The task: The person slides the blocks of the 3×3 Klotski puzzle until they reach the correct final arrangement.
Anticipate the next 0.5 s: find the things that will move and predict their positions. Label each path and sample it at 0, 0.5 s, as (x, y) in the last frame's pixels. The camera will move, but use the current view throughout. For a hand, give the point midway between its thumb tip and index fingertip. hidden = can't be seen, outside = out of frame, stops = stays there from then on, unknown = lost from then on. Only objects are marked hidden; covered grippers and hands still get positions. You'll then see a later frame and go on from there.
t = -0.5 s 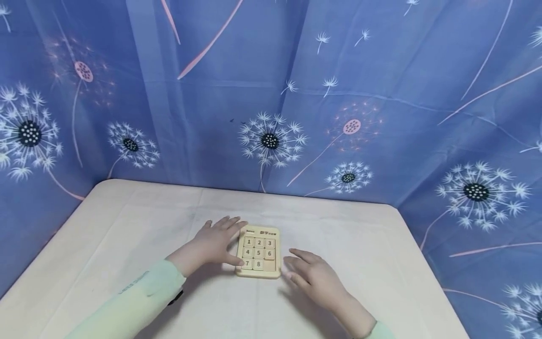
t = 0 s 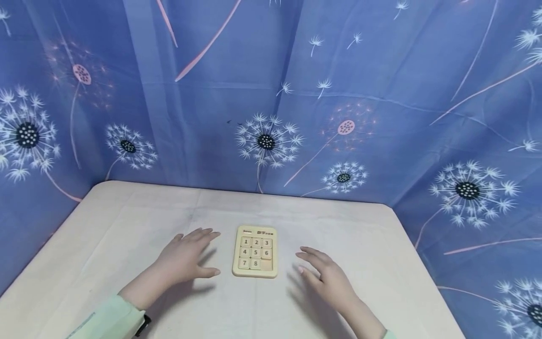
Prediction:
left hand: (221, 252) (197, 263)
right hand: (300, 261) (318, 260)

